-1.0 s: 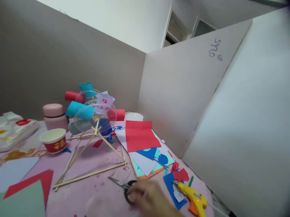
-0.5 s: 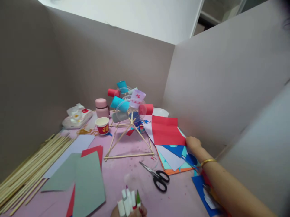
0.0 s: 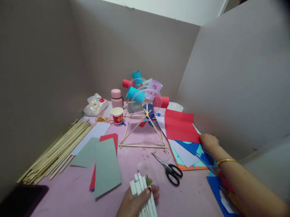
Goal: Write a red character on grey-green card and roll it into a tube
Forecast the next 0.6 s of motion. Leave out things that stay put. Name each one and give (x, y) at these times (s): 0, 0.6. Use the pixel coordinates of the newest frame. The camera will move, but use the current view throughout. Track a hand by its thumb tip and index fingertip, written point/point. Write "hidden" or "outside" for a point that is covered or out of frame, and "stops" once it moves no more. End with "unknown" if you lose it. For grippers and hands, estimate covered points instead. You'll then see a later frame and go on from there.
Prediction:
bunch of white markers: (143, 194) (146, 204)

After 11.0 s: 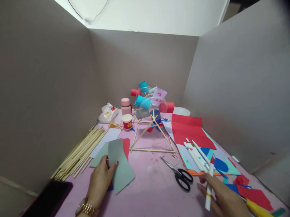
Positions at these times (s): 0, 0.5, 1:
grey-green card: (120, 164) (151, 175) (156, 195)
white marker with red tip: (209, 187) (194, 192) (209, 197)
left hand: (118, 160)/(113, 157) (149, 176)/(148, 186) (144, 182)/(138, 194)
right hand: (202, 189)/(199, 186) (178, 187)/(184, 190) (194, 198)/(195, 204)

